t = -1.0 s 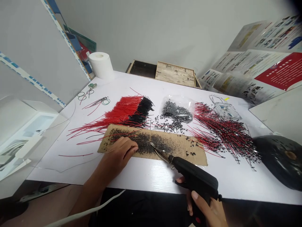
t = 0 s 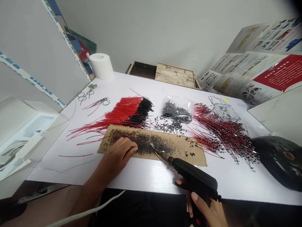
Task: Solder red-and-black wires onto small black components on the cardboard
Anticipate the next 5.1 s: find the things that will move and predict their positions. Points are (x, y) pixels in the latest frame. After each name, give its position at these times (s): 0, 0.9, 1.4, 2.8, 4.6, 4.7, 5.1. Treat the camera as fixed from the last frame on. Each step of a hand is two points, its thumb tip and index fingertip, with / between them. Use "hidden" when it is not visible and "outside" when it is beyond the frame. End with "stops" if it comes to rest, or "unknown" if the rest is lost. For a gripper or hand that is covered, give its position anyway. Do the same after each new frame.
right hand: (191, 187)/(182, 182) (191, 187)/(182, 187) (191, 186)/(182, 182) (191, 185)/(180, 180) (183, 190)/(180, 179) unknown

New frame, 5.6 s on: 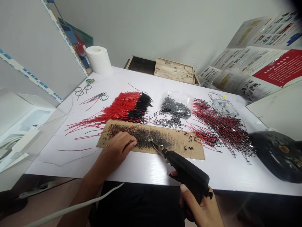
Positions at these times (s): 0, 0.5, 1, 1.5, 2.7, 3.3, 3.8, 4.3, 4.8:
black soldering gun: (189, 172) (188, 173) (189, 173) (191, 174) (189, 173) (190, 174) (200, 177) (194, 177) (195, 175)
left hand: (134, 140)/(134, 144) (134, 141)/(134, 145) (134, 141)/(135, 145) (134, 141)/(134, 145) (134, 141)/(135, 145) (134, 141)/(135, 145) (140, 140)/(140, 144) (139, 139)/(139, 142) (139, 138)/(140, 141)
right hand: (182, 182)/(177, 172) (180, 183)/(176, 173) (181, 184)/(177, 174) (182, 184)/(177, 174) (180, 184)/(175, 174) (181, 183)/(176, 173) (189, 186)/(182, 177) (185, 186)/(180, 177) (186, 183)/(180, 173)

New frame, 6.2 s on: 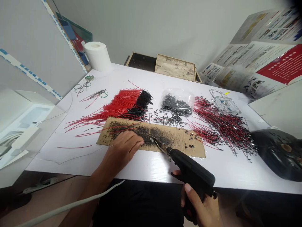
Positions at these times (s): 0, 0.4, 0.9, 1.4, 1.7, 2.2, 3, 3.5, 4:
black soldering gun: (193, 171) (194, 172) (195, 172) (192, 170) (192, 170) (192, 168) (191, 168) (189, 170) (187, 171)
right hand: (185, 180)/(179, 171) (186, 181)/(180, 170) (186, 180)/(179, 171) (183, 179)/(174, 177) (184, 177)/(177, 172) (184, 176)/(177, 170) (183, 179)/(175, 172) (181, 184)/(175, 174) (182, 180)/(180, 184)

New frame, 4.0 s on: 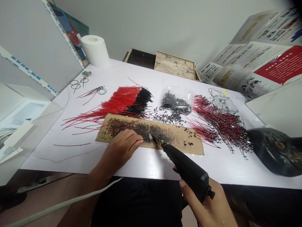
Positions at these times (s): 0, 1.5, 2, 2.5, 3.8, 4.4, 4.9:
right hand: (183, 177)/(180, 180) (182, 180)/(175, 165) (182, 180)/(176, 166) (182, 180)/(175, 167) (183, 181)/(175, 166) (182, 180)/(175, 164) (181, 182)/(175, 163)

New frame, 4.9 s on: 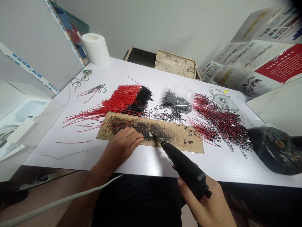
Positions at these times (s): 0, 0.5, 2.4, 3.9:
black soldering gun: (186, 167) (186, 167) hidden (198, 184)
left hand: (141, 137)/(141, 140) (140, 137)/(141, 140) (146, 137)/(146, 141) (149, 137)/(149, 140)

